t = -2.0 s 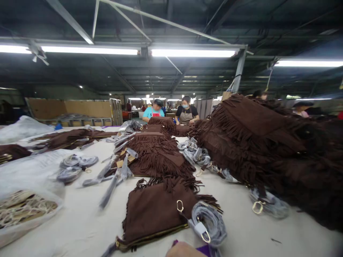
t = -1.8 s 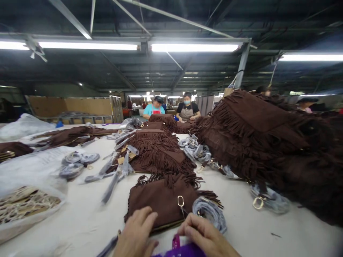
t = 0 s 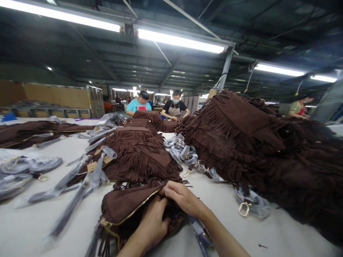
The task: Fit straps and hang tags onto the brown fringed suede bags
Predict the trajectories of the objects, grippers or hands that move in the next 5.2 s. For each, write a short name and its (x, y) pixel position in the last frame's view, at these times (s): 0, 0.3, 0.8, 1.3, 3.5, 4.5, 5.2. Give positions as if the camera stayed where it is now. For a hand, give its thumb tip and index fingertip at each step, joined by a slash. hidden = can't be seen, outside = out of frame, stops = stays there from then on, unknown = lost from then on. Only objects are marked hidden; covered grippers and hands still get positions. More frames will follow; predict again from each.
brown fringed suede bag: (137, 208) (138, 207) (140, 208) (141, 211) hidden (133, 223) (133, 223)
coiled plastic-wrapped strap with gold clasps: (201, 230) (201, 230) (201, 230) (201, 230) (193, 158) (143, 196) (151, 198)
left hand: (166, 222)/(173, 204) (161, 210)/(174, 199) (159, 215)/(169, 211) (162, 213)/(169, 208) (194, 173)/(188, 175) (151, 175)/(144, 190) (157, 181)/(150, 194)
right hand: (166, 190)/(167, 197) (170, 193)/(172, 200) (175, 199)/(175, 206) (177, 212)/(177, 215) unknown

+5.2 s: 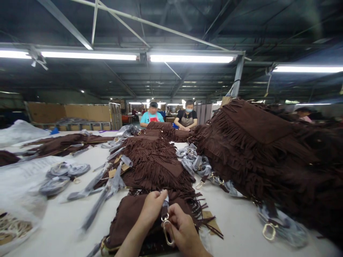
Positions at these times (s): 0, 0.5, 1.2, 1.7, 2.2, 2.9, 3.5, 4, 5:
brown fringed suede bag: (145, 223) (145, 223) (145, 223) (145, 223) (145, 223) (145, 223) (145, 223) (156, 221) (152, 221)
coiled plastic-wrapped strap with gold clasps: (164, 206) (163, 203) (145, 206) (148, 209) (149, 209) (149, 210) (149, 210) (150, 209) (173, 221)
left hand: (169, 189)/(163, 202) (166, 191)/(160, 203) (164, 211)/(169, 213) (171, 218)/(169, 226) (171, 219)/(166, 227) (169, 223)/(166, 231) (168, 224)/(165, 233) (148, 203)/(149, 199) (135, 201)/(138, 208)
right hand: (164, 224)/(168, 223) (172, 231)/(161, 225) (172, 210)/(172, 220) (173, 205)/(174, 210) (173, 211)/(170, 213) (168, 216)/(168, 221) (172, 222)/(169, 230) (179, 200)/(174, 199) outside/(178, 233)

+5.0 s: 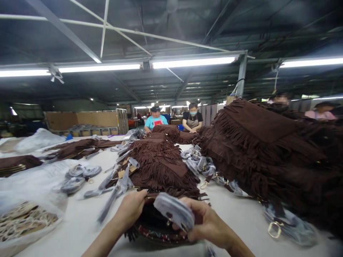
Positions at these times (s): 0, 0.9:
left hand: (143, 198)/(145, 204) (143, 238)/(158, 225)

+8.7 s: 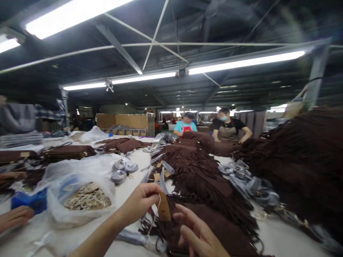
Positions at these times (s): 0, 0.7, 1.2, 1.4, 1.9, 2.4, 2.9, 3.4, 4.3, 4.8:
brown fringed suede bag: (201, 228) (201, 228) (201, 228) (201, 228) (202, 228) (200, 222) (199, 221) (203, 221) (194, 223) (192, 226)
kraft paper hang tag with string: (163, 208) (209, 213) outside outside outside outside outside outside hidden hidden
left hand: (160, 199)/(163, 201) (205, 255)/outside (194, 247)/outside (201, 231)/(204, 239) (180, 222)/(182, 230) (176, 209)/(175, 215) (173, 208)/(175, 210) (173, 210)/(181, 210) (203, 230)/(215, 232) outside
right hand: (179, 227)/(175, 208) (204, 210)/(199, 214) (213, 230)/(203, 220) (208, 238)/(210, 247) (234, 247)/outside (195, 236)/(197, 244) (185, 223)/(187, 234) (190, 229)/(191, 238) outside outside

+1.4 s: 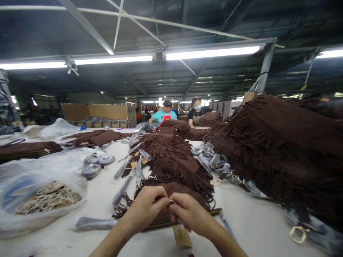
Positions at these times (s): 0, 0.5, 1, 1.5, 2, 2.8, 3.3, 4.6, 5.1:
brown fringed suede bag: (173, 204) (169, 202) (168, 197) (168, 197) (170, 197) (162, 200) (161, 203) (166, 204) (164, 203)
kraft paper hang tag with string: (182, 236) (204, 238) (184, 236) (179, 232) (181, 232) hidden hidden hidden hidden
left hand: (164, 204)/(166, 210) (151, 202)/(153, 208) (147, 191)/(147, 197) (145, 191)/(148, 192) (144, 193)/(153, 191) (167, 203)/(178, 202) (190, 227)/(207, 216) (121, 229)/(128, 225) (113, 224)/(121, 223)
right hand: (168, 209)/(170, 215) (189, 210)/(191, 219) (162, 209)/(163, 215) (154, 202)/(157, 210) (158, 205)/(159, 212) (192, 237)/(190, 242) (239, 229)/(243, 248) unknown

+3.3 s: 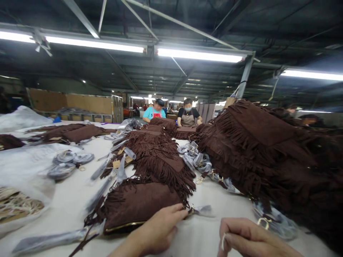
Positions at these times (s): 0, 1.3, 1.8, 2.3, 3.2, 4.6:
left hand: (171, 230)/(188, 217) (93, 240)/(102, 235) (83, 236)/(93, 234) (97, 226)/(98, 229) (87, 232)/(94, 231) (82, 232)/(92, 230)

